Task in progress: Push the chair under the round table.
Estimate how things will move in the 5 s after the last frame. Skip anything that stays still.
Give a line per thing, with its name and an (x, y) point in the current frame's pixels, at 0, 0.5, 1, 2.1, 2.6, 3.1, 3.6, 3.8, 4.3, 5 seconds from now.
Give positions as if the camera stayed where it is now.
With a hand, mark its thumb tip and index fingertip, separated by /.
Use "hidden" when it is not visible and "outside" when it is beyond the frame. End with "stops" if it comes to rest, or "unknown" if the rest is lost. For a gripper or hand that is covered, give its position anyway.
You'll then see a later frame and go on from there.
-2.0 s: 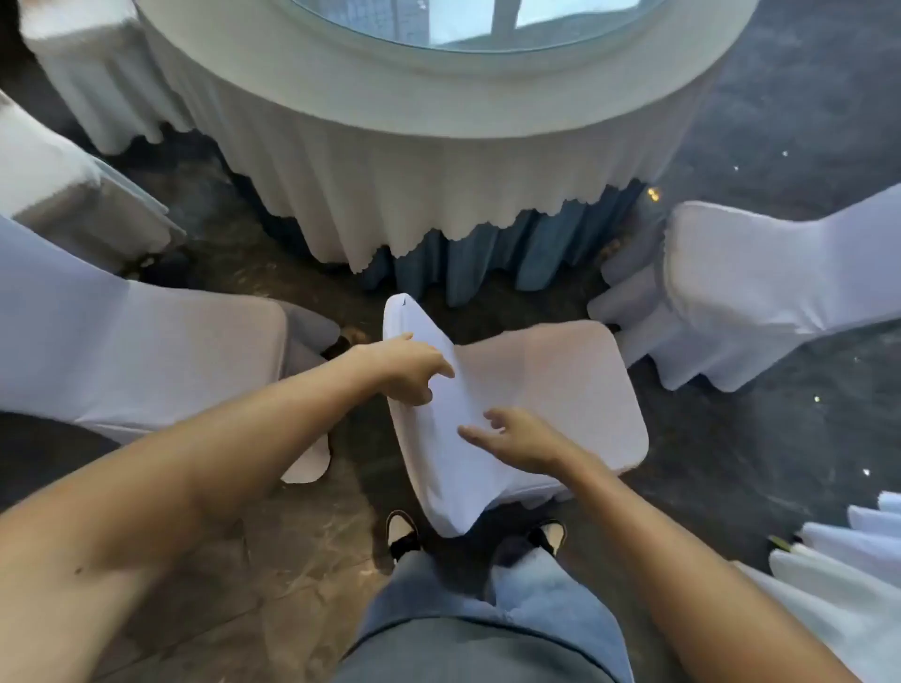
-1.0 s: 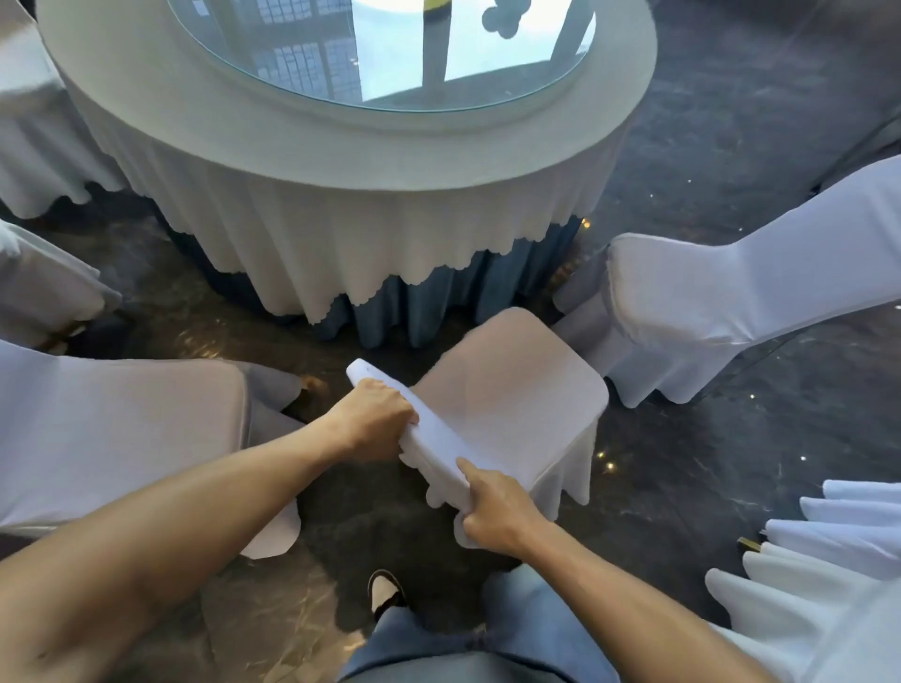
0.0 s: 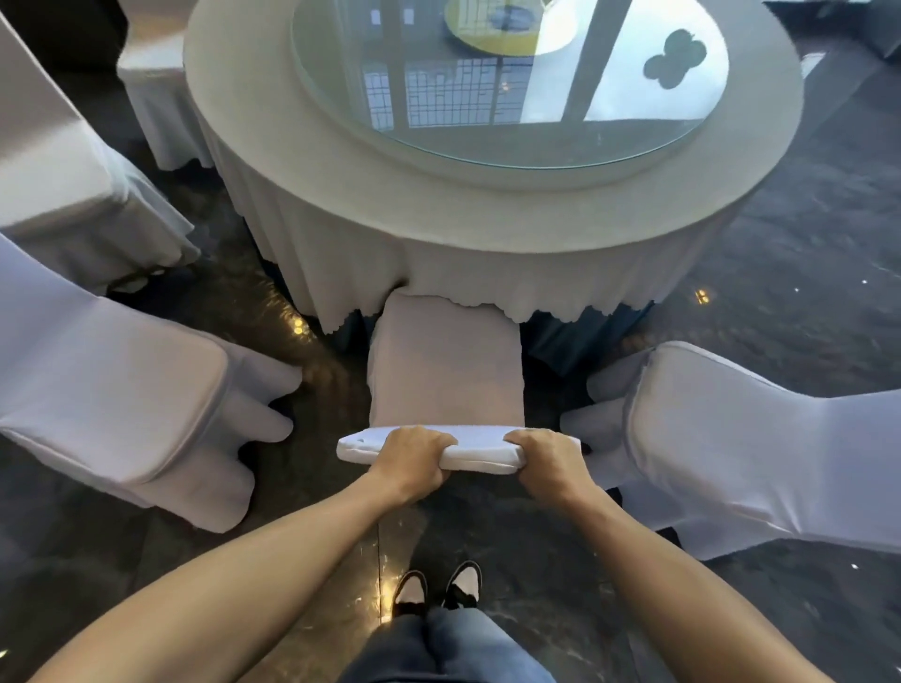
white-covered banquet chair: (746, 451) (746, 451) (746, 451) (746, 451) (744, 448) (680, 411) (618, 380) (619, 382) (623, 380) (610, 392)
left hand: (443, 458)/(450, 451) (568, 483)/(562, 469) (878, 495)/(850, 459) outside outside outside (749, 445)/(758, 427) (750, 450)/(765, 428) (762, 448)/(762, 423) (552, 447)/(532, 395)
right hand: (529, 468)/(513, 456) (630, 493)/(618, 450) outside outside outside outside (845, 429)/(820, 422) (836, 429)/(818, 421) (842, 446)/(791, 421) (632, 426)/(611, 407)

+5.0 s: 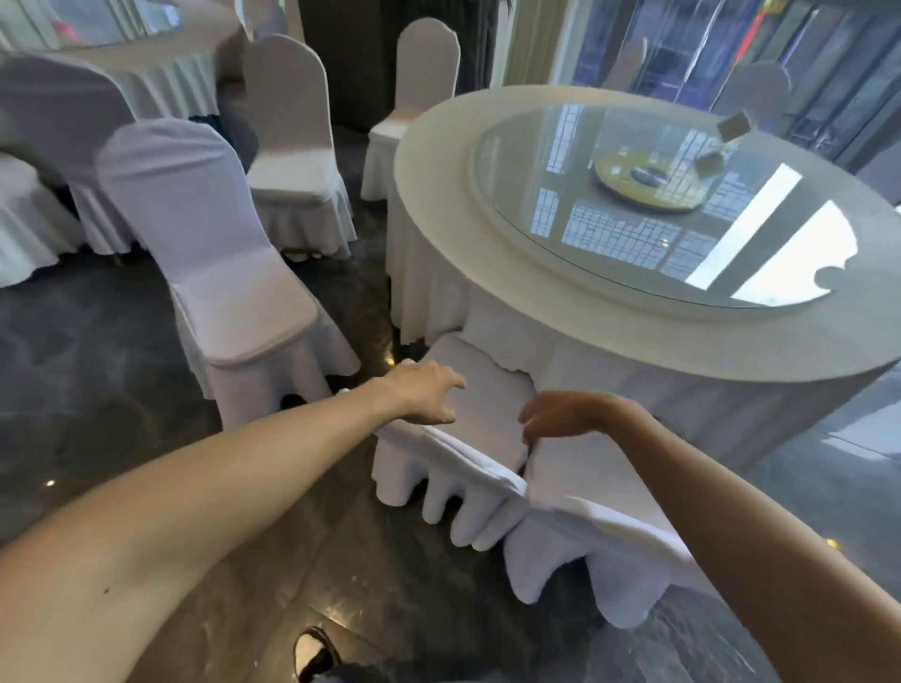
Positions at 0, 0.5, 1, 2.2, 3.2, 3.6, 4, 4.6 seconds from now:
white-covered banquet chair: (232, 289) (232, 289) (232, 289) (232, 289) (272, 305) (311, 318) (324, 329) (352, 335)
left hand: (454, 413)/(466, 380) (241, 307)/(252, 264) (154, 214)/(170, 181) (128, 130)/(157, 129) (166, 162)/(173, 169) (161, 204)/(169, 204) (182, 239)/(189, 236) (240, 263)/(246, 260)
right hand: (525, 437)/(526, 429) (303, 311)/(311, 295) (204, 215)/(215, 210) (98, 118)/(135, 139) (118, 186)/(136, 182) (161, 243)/(177, 237) (214, 284)/(224, 285) (281, 294)/(293, 295)

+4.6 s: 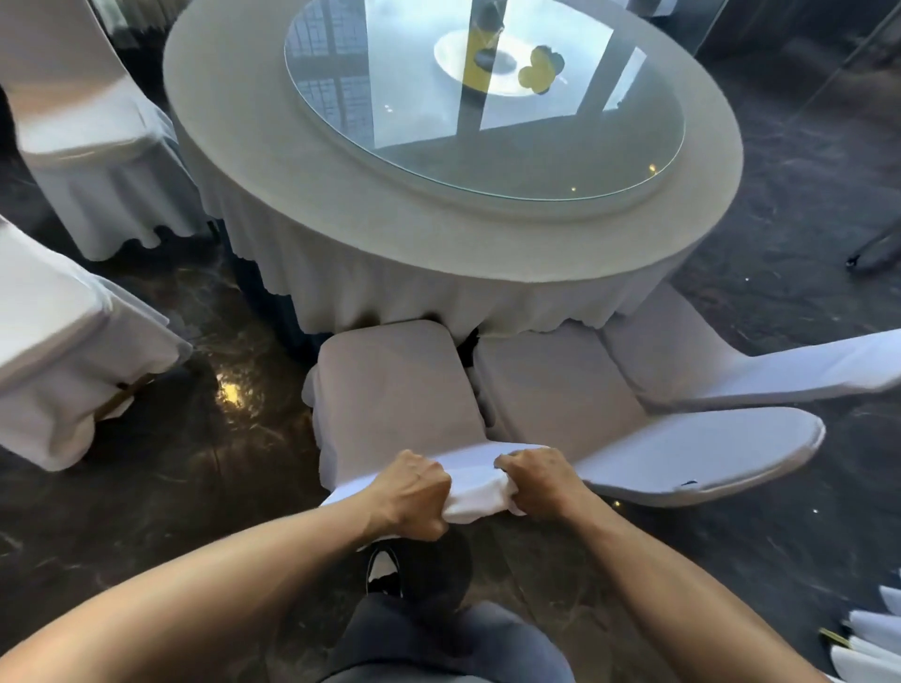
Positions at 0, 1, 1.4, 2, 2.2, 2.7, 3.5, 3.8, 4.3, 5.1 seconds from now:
white-covered banquet chair: (401, 430) (417, 451) (423, 454) (382, 420) stops
left hand: (433, 514)/(419, 501) (529, 549)/(531, 512) (495, 590)/(485, 560) (35, 554)/(45, 502) outside outside outside outside outside outside
right hand: (516, 487)/(506, 473) (588, 511)/(577, 502) (574, 505)/(556, 492) (193, 469)/(189, 450) (49, 419)/(49, 393) outside outside outside outside outside

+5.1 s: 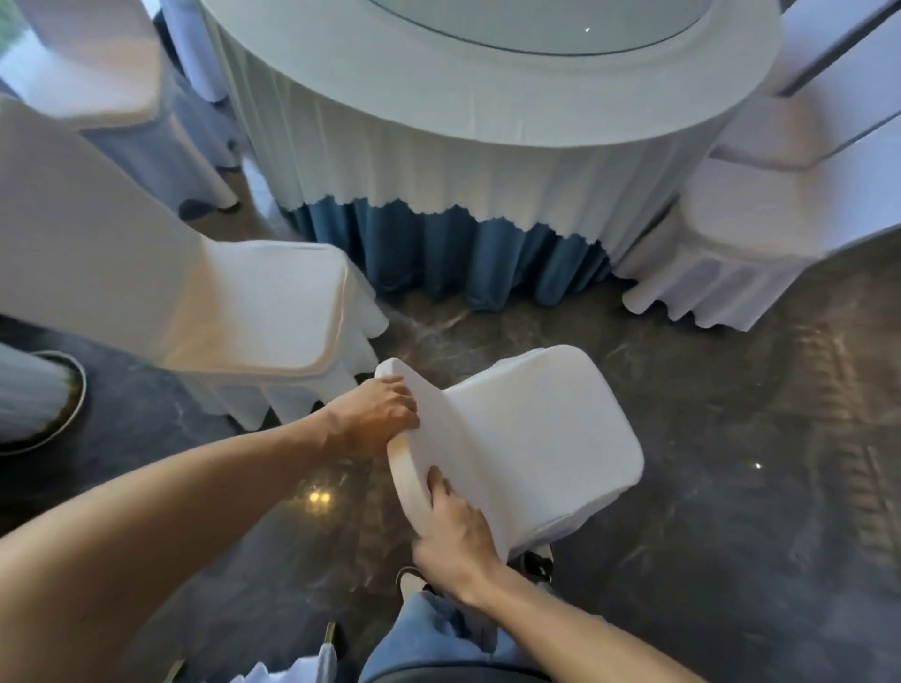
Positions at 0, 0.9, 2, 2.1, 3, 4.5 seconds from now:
white-covered banquet chair: (507, 451) (471, 289) (476, 275) stops
white-covered banquet chair: (225, 310) (225, 310) (225, 310) (225, 310) (225, 310) (245, 192)
left hand: (398, 446)/(414, 425) (441, 266)/(447, 271) (204, 198)/(225, 174) (148, 190)/(172, 161) outside (143, 165)/(172, 166)
right hand: (419, 532)/(427, 466) (516, 291)/(513, 284) (296, 222)/(314, 209) (234, 209)/(263, 191) outside (233, 192)/(230, 179)

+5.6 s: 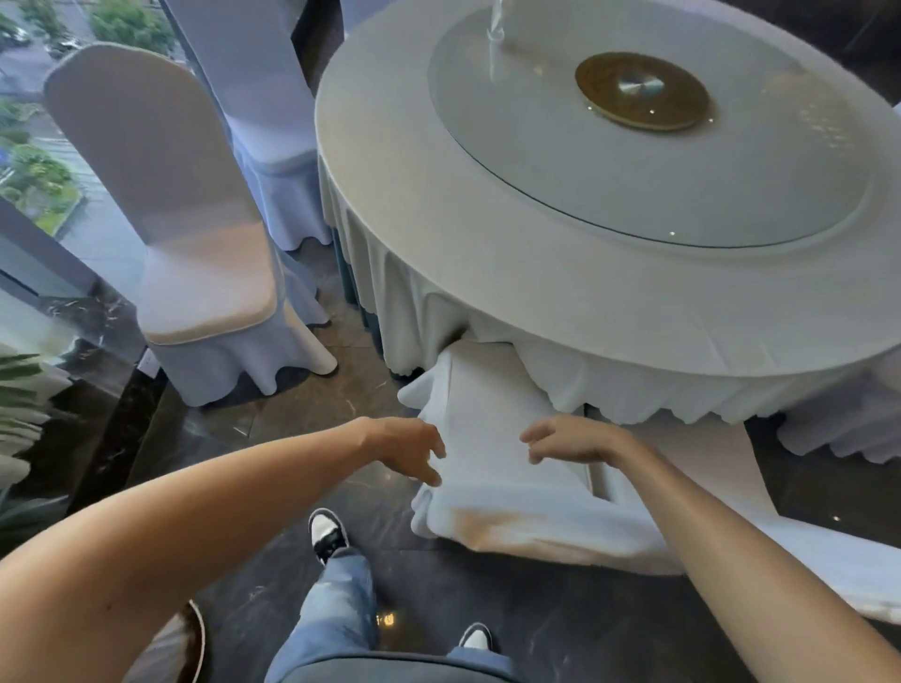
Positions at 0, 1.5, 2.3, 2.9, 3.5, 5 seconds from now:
white-covered banquet chair: (204, 268) (204, 268) (204, 268) (204, 268) (237, 257) (331, 265)
left hand: (433, 473)/(433, 449) (92, 96)/(87, 70) (74, 57)/(105, 64) (86, 56)/(110, 66) (81, 68)/(91, 82) (180, 118)/(180, 123)
right hand: (527, 454)/(516, 434) (128, 94)/(154, 88) (93, 97)/(122, 101) (96, 115)/(134, 124) (38, 89)/(86, 117) (150, 172)/(170, 161)

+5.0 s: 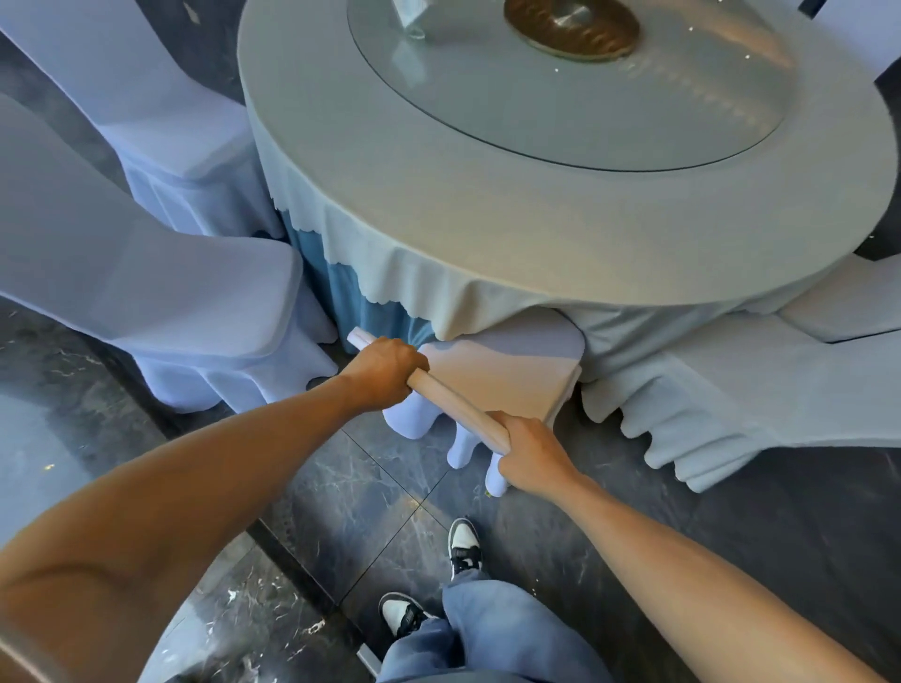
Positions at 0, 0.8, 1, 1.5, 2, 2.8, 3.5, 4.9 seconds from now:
white-covered banquet chair: (479, 380) (470, 376) (464, 377) (422, 370) (493, 450) stops
white-covered banquet chair: (176, 296) (176, 296) (176, 296) (176, 296) (176, 296) (176, 296) (182, 290) (312, 286)
left hand: (397, 379)/(414, 384) (387, 346)/(403, 347) (365, 336)/(372, 342) (311, 296)/(336, 299) (217, 245)/(248, 237) outside outside (155, 162)/(154, 169)
right hand: (506, 469)/(480, 435) (489, 392)/(469, 370) (447, 384)/(429, 369) (375, 338)/(365, 323) (258, 219)/(281, 221) outside outside (205, 203)/(211, 196)

